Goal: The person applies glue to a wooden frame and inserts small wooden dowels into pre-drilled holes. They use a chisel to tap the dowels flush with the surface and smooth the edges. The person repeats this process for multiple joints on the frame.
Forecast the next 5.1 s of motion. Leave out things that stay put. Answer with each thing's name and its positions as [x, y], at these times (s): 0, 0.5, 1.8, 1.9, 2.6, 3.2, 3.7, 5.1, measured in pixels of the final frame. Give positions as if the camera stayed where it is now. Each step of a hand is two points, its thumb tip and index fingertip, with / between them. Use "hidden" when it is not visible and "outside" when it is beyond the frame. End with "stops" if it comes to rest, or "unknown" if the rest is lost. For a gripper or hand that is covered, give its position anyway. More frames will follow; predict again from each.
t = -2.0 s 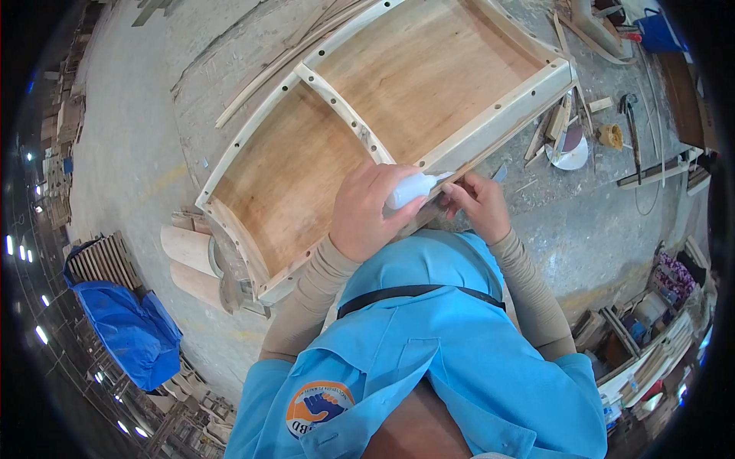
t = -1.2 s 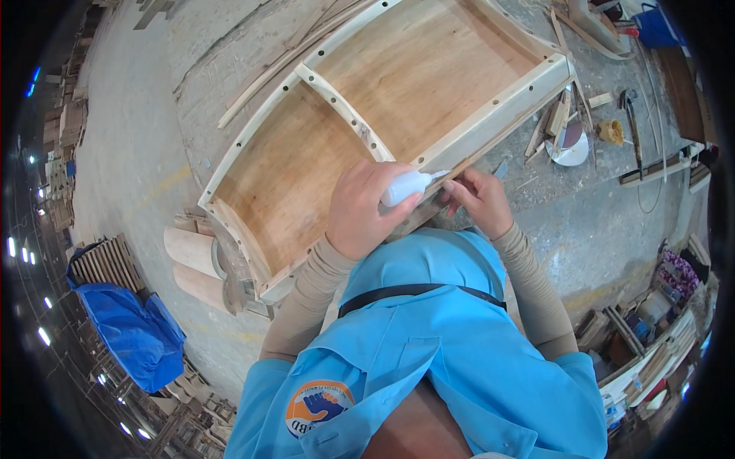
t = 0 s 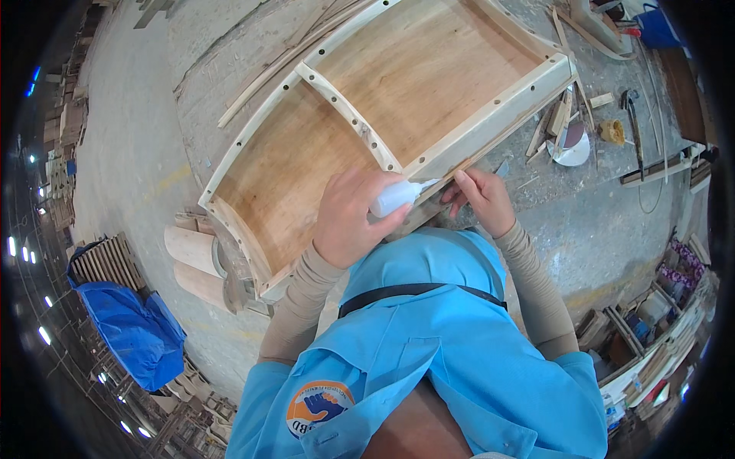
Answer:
white plastic glue bottle: [395, 197] [395, 200] [389, 205] [389, 205] [379, 213] [369, 210] [358, 214] [380, 202]
left hand: [406, 207]/[400, 179] [404, 211]/[401, 183] [401, 215]/[395, 188] [400, 215]/[394, 188] [388, 223]/[382, 197] [380, 218]/[368, 193] [362, 217]/[358, 196] [381, 202]/[379, 185]
right hand: [455, 172]/[447, 187] [455, 172]/[447, 188] [453, 171]/[446, 186] [453, 171]/[446, 186] [453, 169]/[446, 183] [455, 164]/[448, 180] [458, 163]/[449, 176] [462, 160]/[459, 176]

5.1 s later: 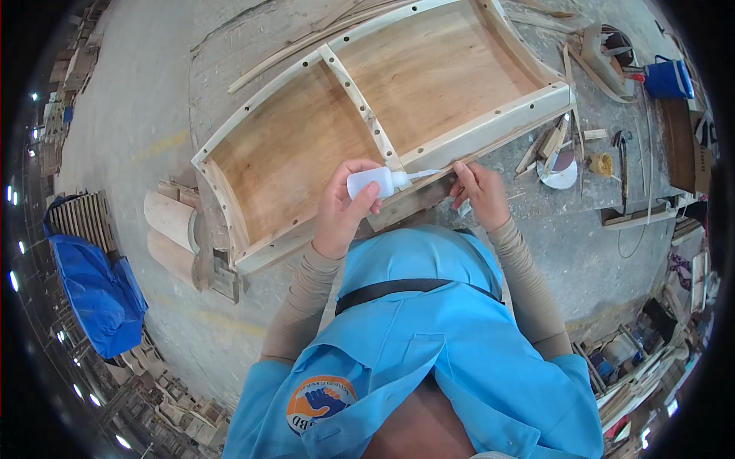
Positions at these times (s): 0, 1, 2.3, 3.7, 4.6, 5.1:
white plastic glue bottle: [374, 184] [377, 183] [378, 185] [174, 202] [224, 206] [219, 212]
left hand: [376, 183]/[376, 169] [380, 184]/[379, 169] [381, 188]/[381, 170] [172, 207]/[163, 207] [229, 211]/[209, 201] [337, 227]/[340, 221]
right hand: [456, 163]/[450, 179] [447, 171]/[450, 184] [444, 173]/[448, 182] [461, 167]/[460, 177] [477, 170]/[472, 165] [510, 160]/[506, 151]

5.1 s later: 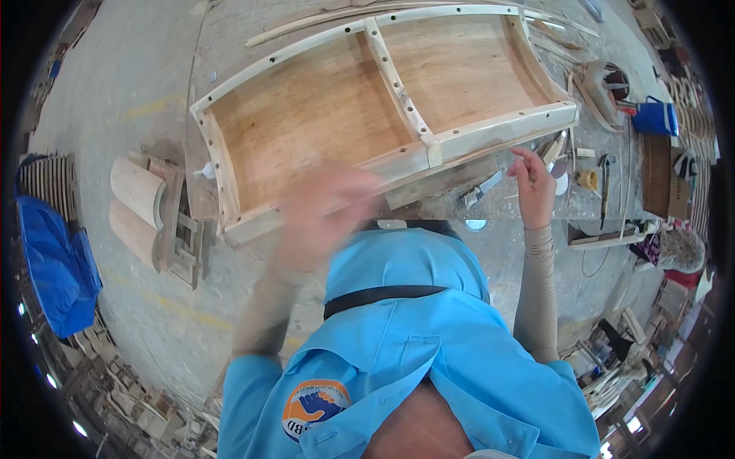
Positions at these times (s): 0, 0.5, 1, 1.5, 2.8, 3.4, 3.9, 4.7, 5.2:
flat steel knife with dark handle: [480, 190] [477, 203] [475, 215] [429, 168] [470, 145] [475, 143] [470, 145] [459, 148] [449, 152]
left hand: [368, 193]/[374, 187] [476, 197]/[472, 183] [459, 241]/[459, 214] [392, 186]/[402, 171] [433, 161]/[468, 143] [435, 158]/[476, 144] [433, 166]/[472, 146] [424, 170]/[463, 152] [416, 173]/[453, 156]
right hand: [518, 160]/[514, 152] [485, 172]/[483, 172] [523, 159]/[513, 165] [444, 180]/[439, 185] [447, 162]/[438, 177] [452, 162]/[439, 180] [454, 162]/[442, 180] stops

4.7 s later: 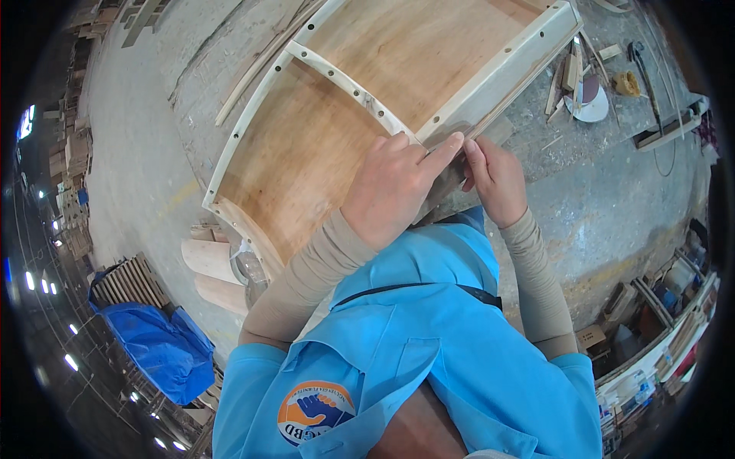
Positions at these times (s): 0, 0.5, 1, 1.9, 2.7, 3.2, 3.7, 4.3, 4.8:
flat steel knife with dark handle: [450, 134] [440, 144] [432, 157] [436, 145] [467, 115] [454, 126] [443, 139] [433, 154] [424, 150]
left hand: [429, 171]/[460, 133] [420, 180]/[451, 144] [408, 192]/[437, 157] [402, 184]/[436, 143] [440, 148]/[472, 116] [430, 163]/[462, 129] [418, 178]/[449, 142] [398, 191]/[430, 155] [391, 189]/[420, 153]

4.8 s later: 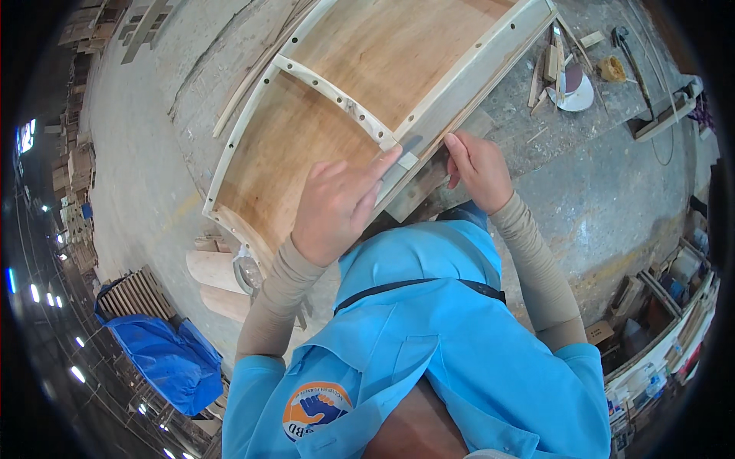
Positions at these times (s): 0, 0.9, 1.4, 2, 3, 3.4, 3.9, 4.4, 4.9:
flat steel knife with dark handle: [403, 149] [443, 116] [447, 113] [447, 113] [441, 119] [432, 130] [421, 142] [407, 158] [404, 165]
left hand: [374, 189]/[398, 152] [423, 147]/[446, 116] [426, 145]/[449, 112] [430, 142]/[452, 112] [420, 154]/[446, 121] [411, 165]/[437, 131] [397, 177]/[423, 143] [383, 193]/[411, 159] [376, 200]/[405, 165]
right hand: [447, 136]/[448, 158] [462, 139]/[461, 138] [482, 126]/[488, 98] [491, 125]/[486, 98] [492, 151]/[486, 98] stops

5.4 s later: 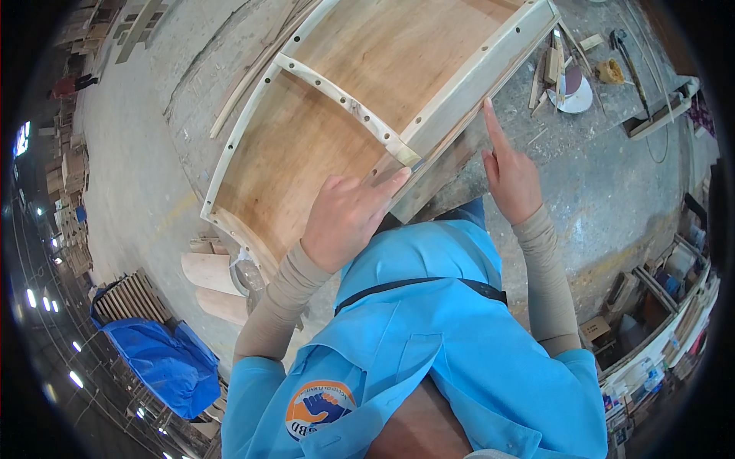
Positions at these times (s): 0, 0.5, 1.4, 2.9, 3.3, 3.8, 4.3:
flat steel knife with dark handle: [405, 170] [403, 168] [357, 158] [370, 165] stops
thin wood strip offcut: hidden hidden [443, 145] [477, 49] [517, 56] [528, 87] hidden
left hand: [380, 205]/[406, 171] [377, 205]/[397, 168] [366, 182]/[345, 150] [378, 182]/[359, 154] [382, 179]/[365, 150] stops
right hand: [488, 155]/[490, 100] [487, 153]/[491, 99] [478, 148]/[469, 124] [474, 17]/[472, 24] [514, 40]/[505, 44] [526, 69]/[516, 70] [519, 105]/[512, 96]

